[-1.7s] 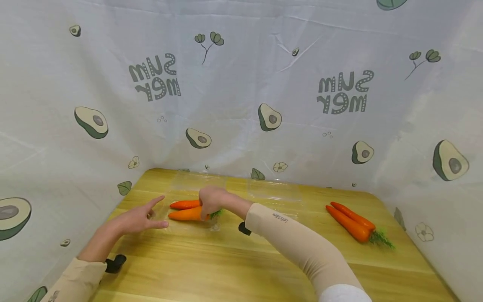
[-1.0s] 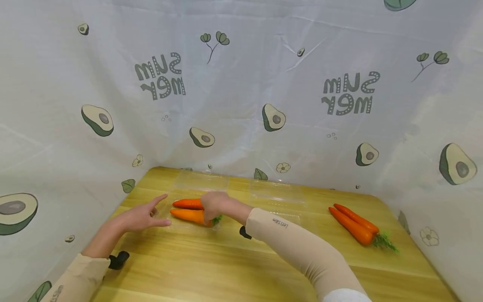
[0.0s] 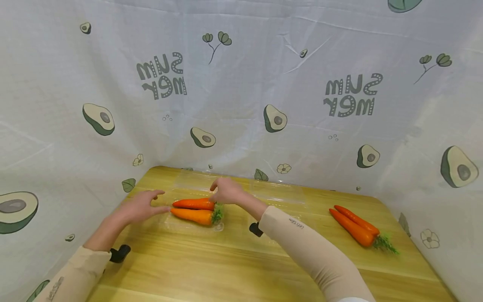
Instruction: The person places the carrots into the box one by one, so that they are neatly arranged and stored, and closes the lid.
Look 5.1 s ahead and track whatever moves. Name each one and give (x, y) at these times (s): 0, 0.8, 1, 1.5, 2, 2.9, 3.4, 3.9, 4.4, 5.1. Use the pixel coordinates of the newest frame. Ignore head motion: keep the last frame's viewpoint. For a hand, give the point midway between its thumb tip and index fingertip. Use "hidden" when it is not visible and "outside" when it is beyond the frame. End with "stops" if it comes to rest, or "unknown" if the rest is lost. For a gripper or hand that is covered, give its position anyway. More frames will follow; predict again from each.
clear plastic clamshell box: (196, 207) (196, 207) (196, 207) (196, 207) (196, 207) (196, 205) (196, 205) (196, 204) (195, 202) (196, 196)
left hand: (176, 202) (180, 184) (182, 182) (183, 181) (182, 184) (183, 185) (183, 184) (183, 181) (182, 179) (181, 175)
right hand: (217, 197) (230, 186) (231, 188) (234, 186) (234, 188) (235, 189) (234, 189) (235, 187) (236, 181) (236, 181)

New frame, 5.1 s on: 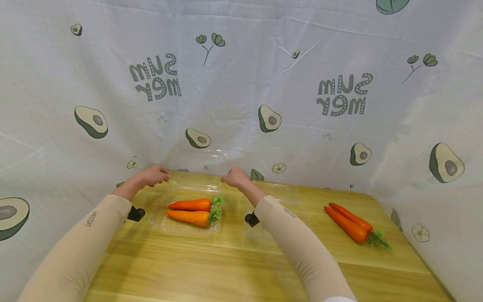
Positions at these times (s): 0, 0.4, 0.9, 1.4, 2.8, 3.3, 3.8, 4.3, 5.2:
clear plastic clamshell box: (192, 197) (192, 196) (192, 196) (192, 197) (190, 201) (190, 204) (189, 206) stops
left hand: (177, 176) (176, 175) (175, 173) (174, 169) (167, 179) (164, 187) (163, 193) (162, 198) (161, 205)
right hand: (232, 182) (235, 183) (235, 183) (232, 180) (229, 189) (228, 195) (228, 201) (229, 205) (230, 207)

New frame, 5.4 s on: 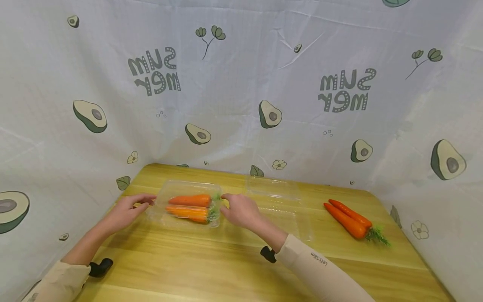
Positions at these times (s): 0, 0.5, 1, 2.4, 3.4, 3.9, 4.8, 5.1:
left hand: (161, 201) (162, 204) (158, 217) (160, 221) (160, 218) (161, 217) (160, 216) (158, 212)
right hand: (229, 204) (227, 215) (224, 224) (224, 229) (222, 228) stops

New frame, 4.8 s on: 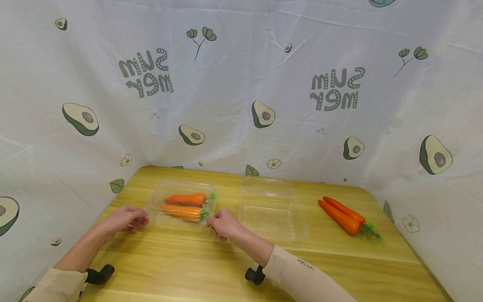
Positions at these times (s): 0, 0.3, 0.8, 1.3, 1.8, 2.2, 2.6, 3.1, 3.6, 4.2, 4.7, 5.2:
left hand: (155, 218) (152, 214) (152, 201) (174, 197) (197, 201) (221, 204) (239, 210) (253, 215) stops
right hand: (217, 228) (215, 229) (220, 227) (234, 217) (256, 211) (270, 211) (282, 211) (299, 212) (311, 214) (320, 212) (331, 211) (343, 211)

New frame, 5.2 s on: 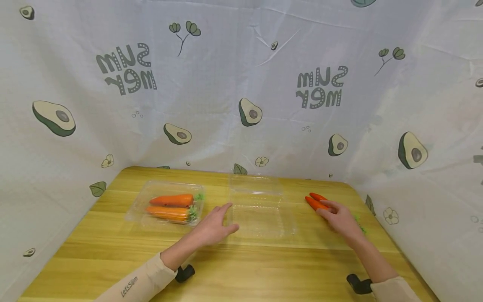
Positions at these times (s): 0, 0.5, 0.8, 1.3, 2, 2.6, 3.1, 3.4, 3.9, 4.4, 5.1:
dark orange carrot: (320, 208) (320, 208) (320, 208) (320, 208) (327, 212) (327, 211) (329, 213) (328, 213) (324, 212) (323, 212) (321, 205)
right hand: (328, 207) (336, 210) (339, 213) (344, 216) (347, 216) (347, 220) (347, 222) (347, 224) (346, 225) (345, 223) (340, 214)

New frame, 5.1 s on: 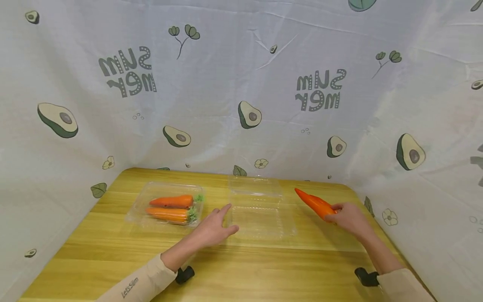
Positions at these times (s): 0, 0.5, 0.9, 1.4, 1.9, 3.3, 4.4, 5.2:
dark orange carrot: (318, 206) (311, 202) (303, 199) (291, 198) (279, 198) (256, 206) stops
right hand: (338, 215) (332, 210) (324, 207) (310, 204) (299, 203) (278, 208) (278, 209) (283, 202)

